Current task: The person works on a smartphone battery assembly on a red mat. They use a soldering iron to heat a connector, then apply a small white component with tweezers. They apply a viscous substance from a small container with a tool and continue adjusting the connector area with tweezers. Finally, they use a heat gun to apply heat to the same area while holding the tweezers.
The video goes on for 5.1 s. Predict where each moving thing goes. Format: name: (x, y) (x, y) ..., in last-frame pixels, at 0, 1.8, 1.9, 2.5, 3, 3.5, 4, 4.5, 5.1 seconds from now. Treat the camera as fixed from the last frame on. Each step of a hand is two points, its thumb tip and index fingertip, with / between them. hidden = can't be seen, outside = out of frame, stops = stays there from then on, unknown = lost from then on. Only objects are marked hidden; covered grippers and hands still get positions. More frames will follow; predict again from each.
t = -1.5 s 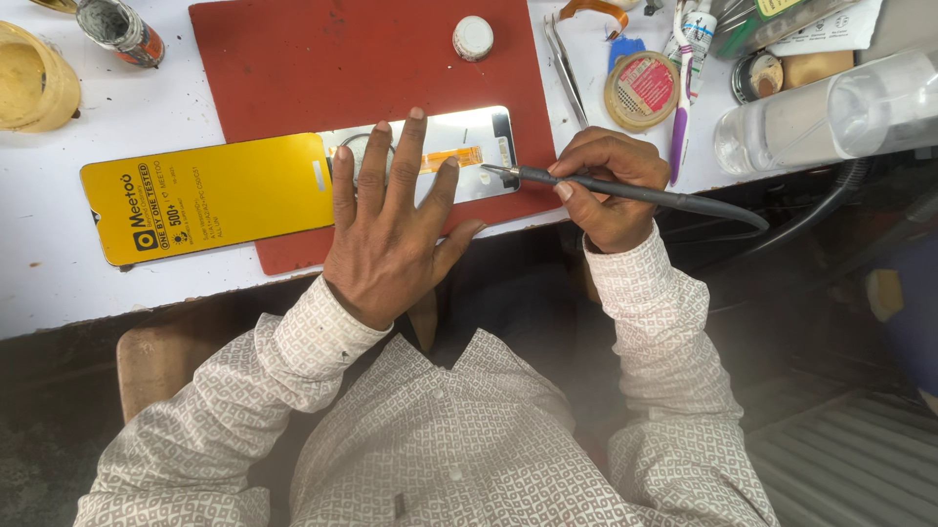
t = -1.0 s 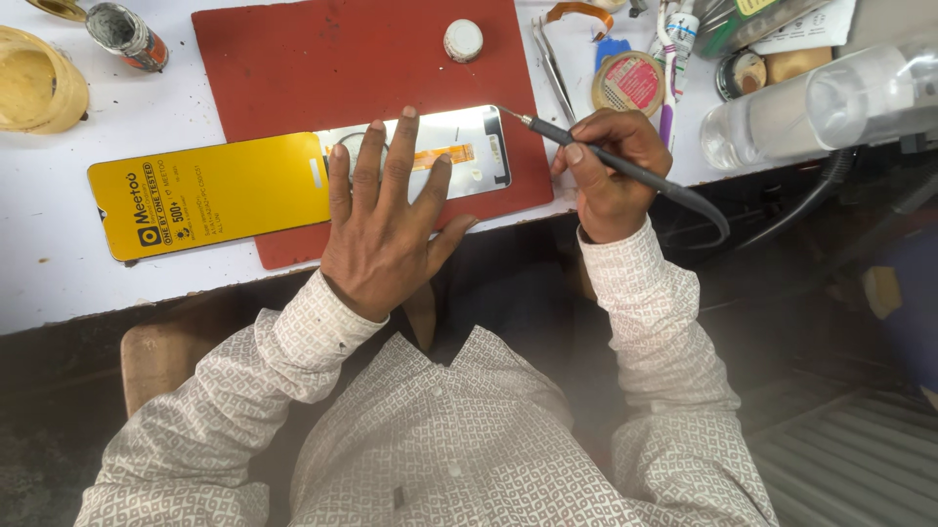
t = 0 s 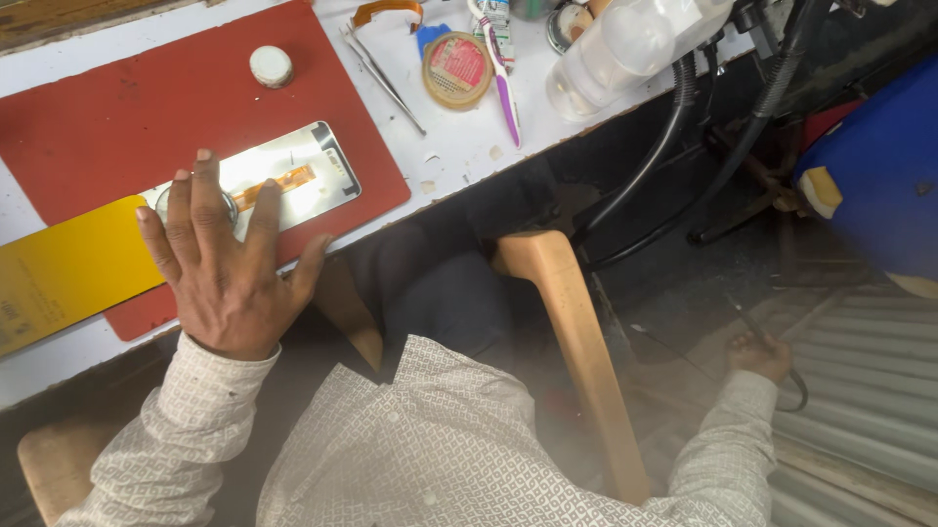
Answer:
left hand: (318, 239)/(266, 193) (306, 223)/(244, 180) (302, 224)/(240, 181) (281, 224)/(215, 182) (268, 221)/(200, 180) (276, 224)/(209, 187) (273, 224)/(203, 188) (272, 220)/(206, 183) (277, 218)/(210, 181)

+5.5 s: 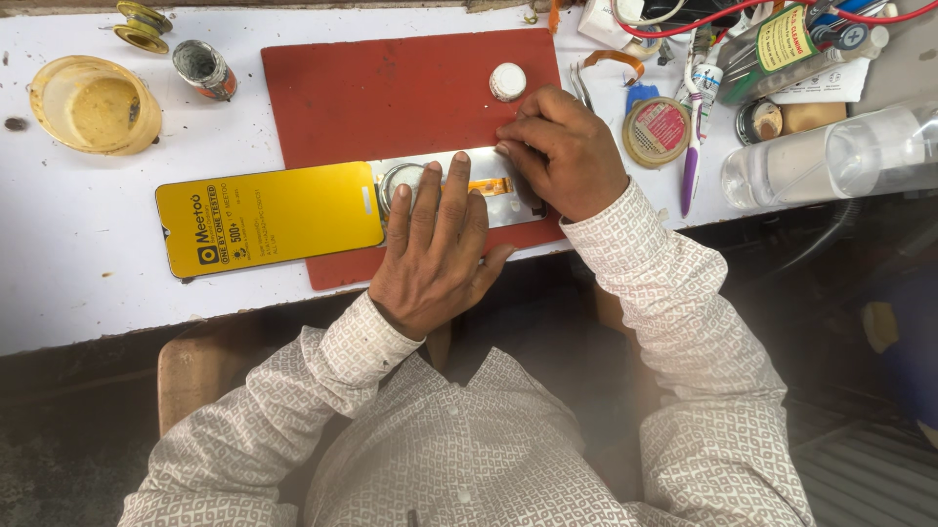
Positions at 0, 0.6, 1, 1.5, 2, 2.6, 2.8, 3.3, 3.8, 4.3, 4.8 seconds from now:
right hand: (500, 148)/(506, 131) (519, 142)/(509, 130) (524, 139)/(519, 128) (514, 143)/(520, 127) (518, 141)/(508, 125) (511, 141)/(512, 126) (511, 143)/(514, 127) (513, 137)/(515, 126) (513, 140)/(514, 124) (515, 135)/(517, 123) (533, 132)/(540, 125)

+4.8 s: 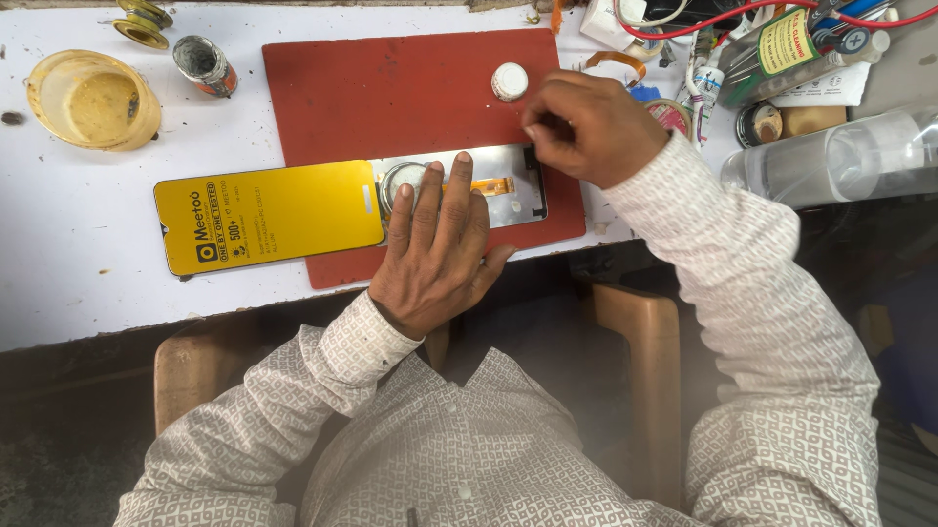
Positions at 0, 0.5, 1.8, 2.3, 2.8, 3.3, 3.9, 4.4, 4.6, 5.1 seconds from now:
right hand: (533, 132)/(540, 126) (572, 183)/(573, 184) (576, 206)/(564, 189) (578, 257)/(577, 219) (566, 242)/(575, 229) (564, 242)/(572, 232) (528, 186)/(531, 176) (553, 173)/(546, 158) (555, 181)/(546, 161) (533, 182)/(527, 158)

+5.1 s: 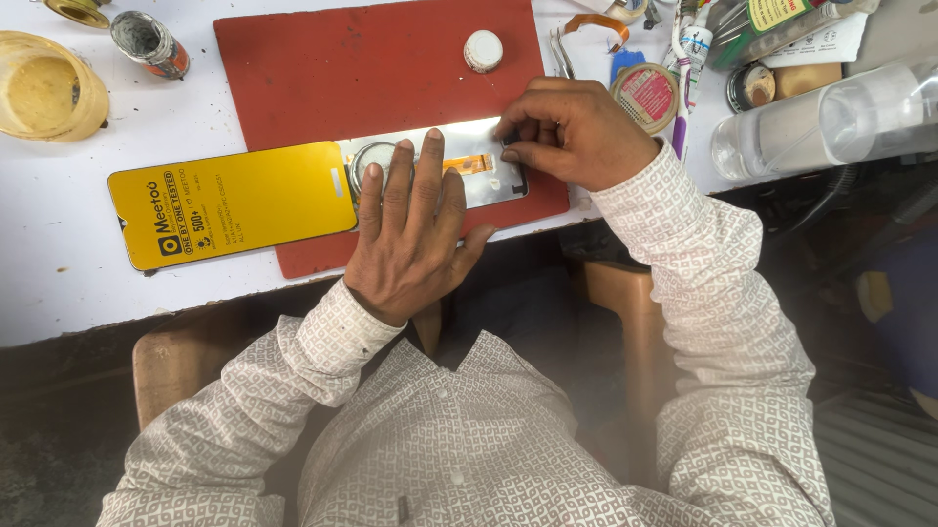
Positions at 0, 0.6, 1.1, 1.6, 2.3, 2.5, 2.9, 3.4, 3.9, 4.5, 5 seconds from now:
round yellow plastic container: (48, 86) (48, 86) (48, 86) (48, 86) (48, 86) (48, 86) (48, 86) (48, 86) (38, 85) (121, 150) (294, 177)
curved metal tweezers: (563, 57) (563, 57) (563, 57) (563, 57) (563, 57) (563, 57) (563, 57) (563, 57) (563, 57) (588, 75) (629, 205)
left hand: (483, 222)/(441, 175) (482, 223)/(441, 175) (484, 224)/(443, 177) (483, 224)/(441, 175) (482, 224)/(456, 171) (485, 223)/(457, 170) (485, 223)/(461, 173) (147, 148)/(8, 97) (133, 141)/outside (220, 198)/(33, 130) (363, 219)/(242, 146)
right hand: (509, 155)/(502, 130) (509, 153)/(504, 139) (506, 171)/(495, 157) (505, 169)/(501, 154) (520, 190)/(507, 165) (516, 189)/(503, 167) (546, 185)/(536, 161) (592, 175)/(592, 154) (702, 152)/(716, 136) (575, 90)/(590, 80) (628, 214)/(615, 192)

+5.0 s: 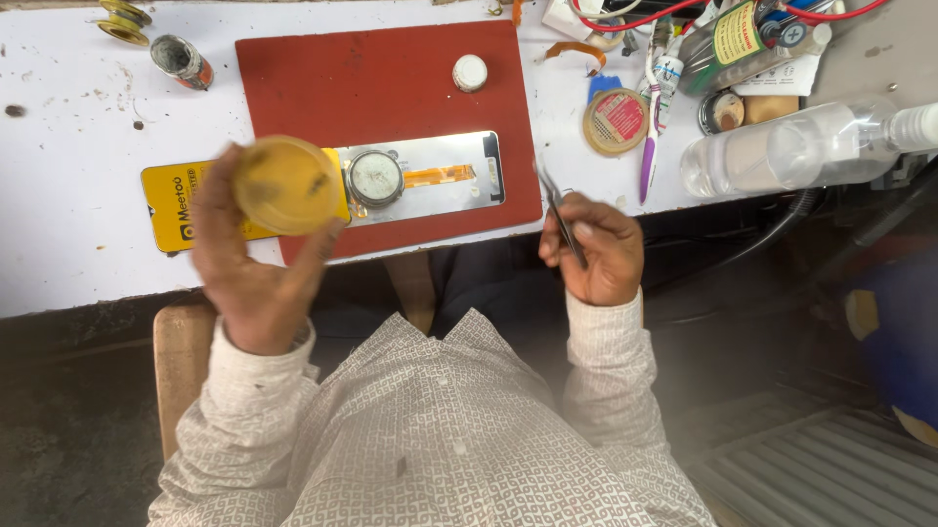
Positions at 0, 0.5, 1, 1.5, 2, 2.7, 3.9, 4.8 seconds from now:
round yellow plastic container: (286, 184) (453, 251) (455, 249) (456, 249) (455, 246) (454, 238) stops
curved metal tweezers: (564, 224) (546, 222) (517, 216) (512, 217) (526, 216) (537, 225) (516, 267) (539, 222)
left hand: (342, 223)/(241, 162) (467, 291)/(434, 205) (466, 293)/(433, 187) (466, 292)/(431, 180) (465, 288)/(433, 177) (464, 281)/(436, 185) stops
right hand: (577, 229)/(566, 209) (534, 226)/(541, 208) (508, 216)/(514, 201) (501, 216)/(506, 208) (519, 213)/(526, 200) (527, 223)/(536, 212) (504, 260)/(512, 254) (529, 225)/(540, 212)

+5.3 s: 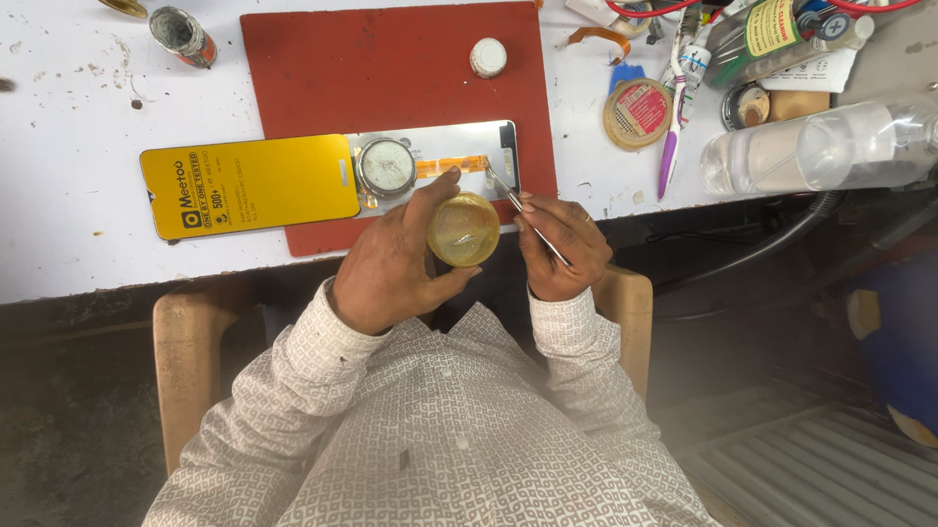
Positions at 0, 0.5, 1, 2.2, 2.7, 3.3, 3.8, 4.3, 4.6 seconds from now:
round yellow plastic container: (463, 230) (463, 230) (462, 230) (462, 229) (463, 229) (465, 229) (261, 99) (231, 78) (230, 77)
curved metal tweezers: (529, 217) (526, 221) (536, 216) (559, 184) (559, 155) (576, 147) (577, 127) (574, 177) (549, 214)
left hand: (471, 272)/(449, 176) (472, 273)/(451, 176) (471, 272)/(449, 176) (471, 273)/(450, 175) (472, 273)/(449, 175) (478, 275)/(452, 173) (306, 144)/(217, 67) (276, 135)/(167, 49) (325, 190)/(289, 166)
right hand: (518, 214)/(525, 206) (516, 219)/(520, 211) (525, 215)/(532, 205) (553, 185)/(561, 175) (550, 146)/(560, 142) (581, 144)/(589, 140) (578, 143)/(595, 137) (574, 184)/(585, 171) (550, 218)/(564, 212)

